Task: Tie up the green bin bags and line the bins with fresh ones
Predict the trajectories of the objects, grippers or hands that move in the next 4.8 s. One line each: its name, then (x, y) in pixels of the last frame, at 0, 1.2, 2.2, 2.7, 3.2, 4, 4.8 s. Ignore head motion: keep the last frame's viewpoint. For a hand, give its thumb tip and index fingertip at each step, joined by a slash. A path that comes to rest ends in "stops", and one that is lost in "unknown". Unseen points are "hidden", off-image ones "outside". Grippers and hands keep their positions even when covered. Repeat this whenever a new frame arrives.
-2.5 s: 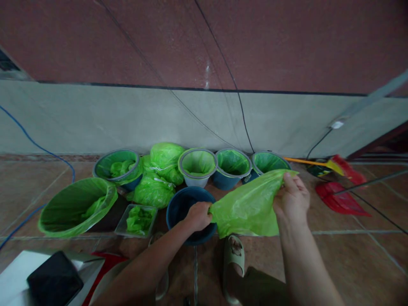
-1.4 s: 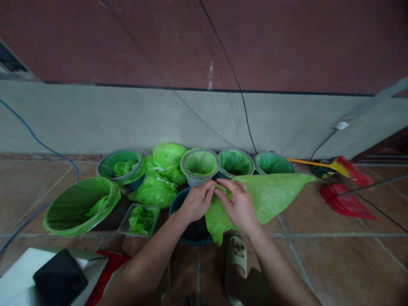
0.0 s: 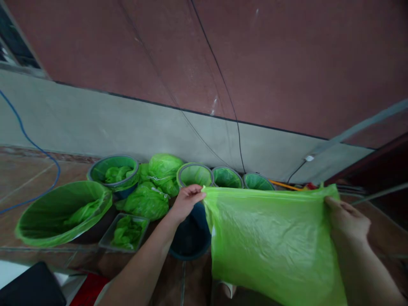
green plastic bin bag: (274, 242) (232, 241) (219, 218) (233, 205) (221, 186) (173, 282) outside
left hand: (207, 195)/(205, 195) (197, 193)/(203, 193) (200, 203)/(202, 205) (184, 193)/(186, 195) (145, 213)/(142, 209) (151, 240)/(152, 231) outside
right hand: (327, 197)/(331, 203) (212, 198)/(208, 188) (237, 165)/(240, 167) (291, 169)/(295, 172) (262, 235)/(264, 242) outside unknown

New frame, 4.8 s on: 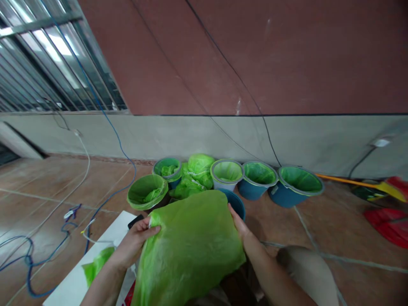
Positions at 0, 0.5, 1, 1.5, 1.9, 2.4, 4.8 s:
green plastic bin bag: (190, 245) (203, 235) (219, 221) (218, 210) (212, 213) (201, 240) (233, 211)
left hand: (165, 232)/(166, 223) (166, 215)/(164, 202) (171, 204)/(170, 187) (161, 196)/(161, 195) (157, 187)/(156, 188) (159, 219)/(167, 227) (218, 192)/(219, 192)

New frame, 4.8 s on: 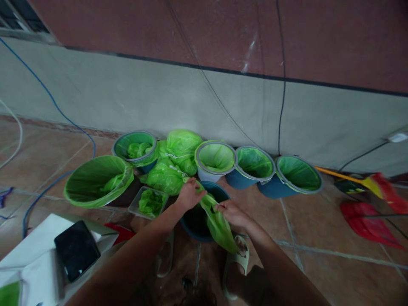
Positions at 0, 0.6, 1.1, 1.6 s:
green plastic bin bag: (217, 221) (213, 226) (210, 226) (210, 228)
left hand: (200, 191)/(201, 191) (180, 200)/(185, 192) (184, 200)/(187, 199) (195, 198)/(197, 196)

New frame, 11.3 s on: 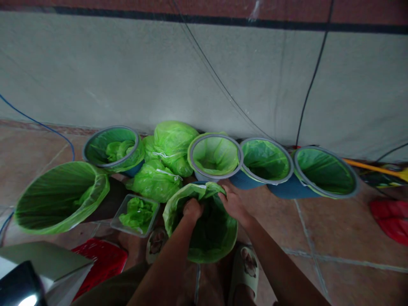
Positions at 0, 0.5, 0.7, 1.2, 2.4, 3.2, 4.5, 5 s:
green plastic bin bag: (203, 225) (203, 224) (204, 224) (204, 226) (205, 231) stops
dark blue round bin: (203, 228) (203, 228) (203, 228) (203, 228) (205, 235) stops
left hand: (204, 206)/(198, 207) (195, 189)/(199, 181) (188, 189)/(185, 186) (189, 188)/(195, 182) (188, 184)/(187, 186) (194, 197)/(192, 194) (199, 183)/(201, 183) (201, 193)/(203, 190)
right hand: (222, 193)/(221, 187) (214, 188)/(210, 182) (216, 190)/(215, 186) (217, 189)/(212, 185) (233, 217)/(240, 214) (220, 196)/(218, 194) (219, 186)/(216, 185) (220, 196)/(218, 190)

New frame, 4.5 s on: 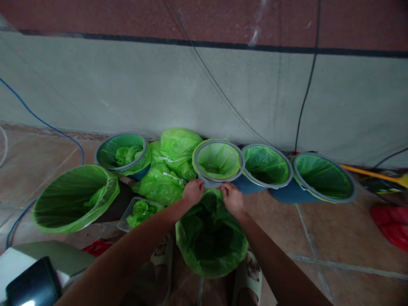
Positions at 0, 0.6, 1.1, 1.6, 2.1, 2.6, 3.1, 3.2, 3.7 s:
green plastic bin bag: (212, 234) (211, 234) (205, 226) (209, 233) (208, 233) (207, 227) (208, 228) (209, 229) (208, 225)
dark blue round bin: (212, 236) (212, 236) (206, 229) (209, 236) (208, 235) (207, 230) (208, 231) (209, 232) (207, 228)
left hand: (203, 186)/(205, 187) (205, 196)/(206, 194) unknown
right hand: (222, 189)/(219, 189) (223, 199)/(221, 193) (233, 199)/(233, 194) (226, 194)/(223, 192) (224, 202)/(220, 198) (227, 196)/(227, 188) (223, 196)/(221, 190) (222, 197)/(221, 193) (220, 194)/(222, 185)

